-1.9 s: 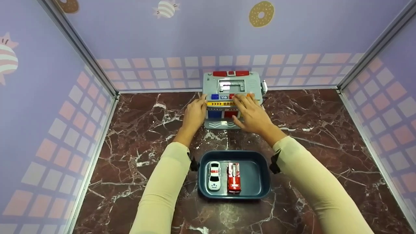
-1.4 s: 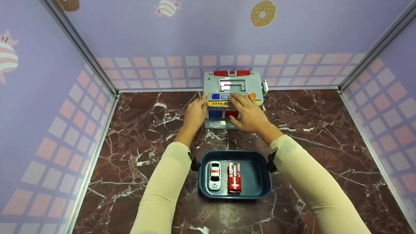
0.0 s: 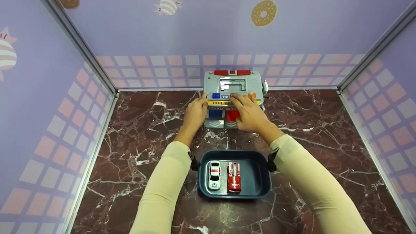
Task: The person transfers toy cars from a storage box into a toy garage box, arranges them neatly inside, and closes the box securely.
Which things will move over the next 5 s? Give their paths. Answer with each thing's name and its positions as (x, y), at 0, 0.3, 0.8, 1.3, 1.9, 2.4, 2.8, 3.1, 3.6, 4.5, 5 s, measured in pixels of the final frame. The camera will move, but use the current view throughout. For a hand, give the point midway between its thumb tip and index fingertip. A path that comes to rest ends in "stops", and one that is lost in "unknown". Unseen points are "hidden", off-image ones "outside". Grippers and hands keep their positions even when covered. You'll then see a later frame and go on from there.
red toy fire truck: (234, 177) (234, 177) (234, 177) (234, 177) (234, 177) (234, 178) (234, 178) (233, 176) (234, 176) (238, 161) (244, 149)
right hand: (231, 106) (228, 108) (226, 120) (229, 138) (229, 167) (229, 177) (229, 178) (228, 176) (229, 176) (236, 164) (242, 151)

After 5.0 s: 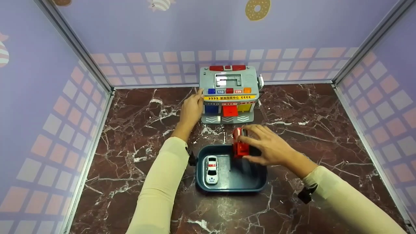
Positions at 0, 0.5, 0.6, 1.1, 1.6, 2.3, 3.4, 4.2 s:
red toy fire truck: (240, 143) (245, 134) (246, 132) (245, 128) (240, 127) (232, 128) (230, 126) (228, 126)
right hand: (238, 146) (241, 136) (242, 133) (242, 128) (237, 126) (228, 126) stops

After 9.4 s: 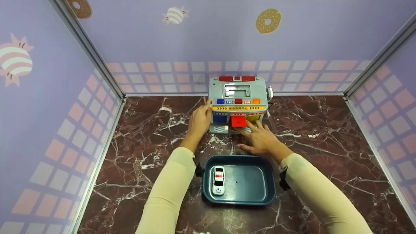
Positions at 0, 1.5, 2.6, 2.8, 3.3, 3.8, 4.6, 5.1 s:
right hand: (234, 135) (235, 130) (245, 123) (241, 117) (235, 112) (233, 113) (232, 110) (232, 110)

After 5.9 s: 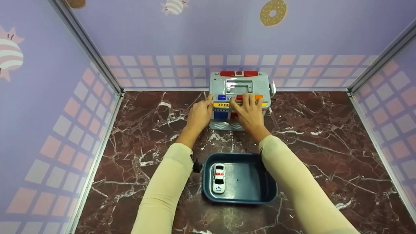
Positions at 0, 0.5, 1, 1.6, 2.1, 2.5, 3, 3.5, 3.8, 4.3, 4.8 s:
right hand: (233, 103) (234, 103) (232, 107) (233, 108) (225, 112) (221, 112) (223, 110) (223, 109) (223, 110) (217, 113) (224, 127)

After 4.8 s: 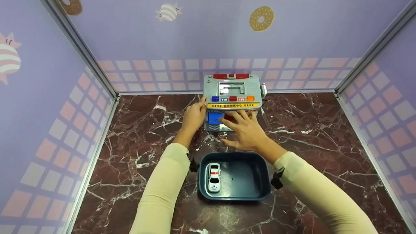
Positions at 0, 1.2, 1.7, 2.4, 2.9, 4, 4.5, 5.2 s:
white toy police car: (214, 177) (214, 177) (214, 177) (214, 177) (216, 174) (221, 164) (225, 152) (229, 139)
right hand: (218, 127) (212, 169) (208, 177) (208, 179) (209, 176) (215, 166) (218, 154) (222, 140)

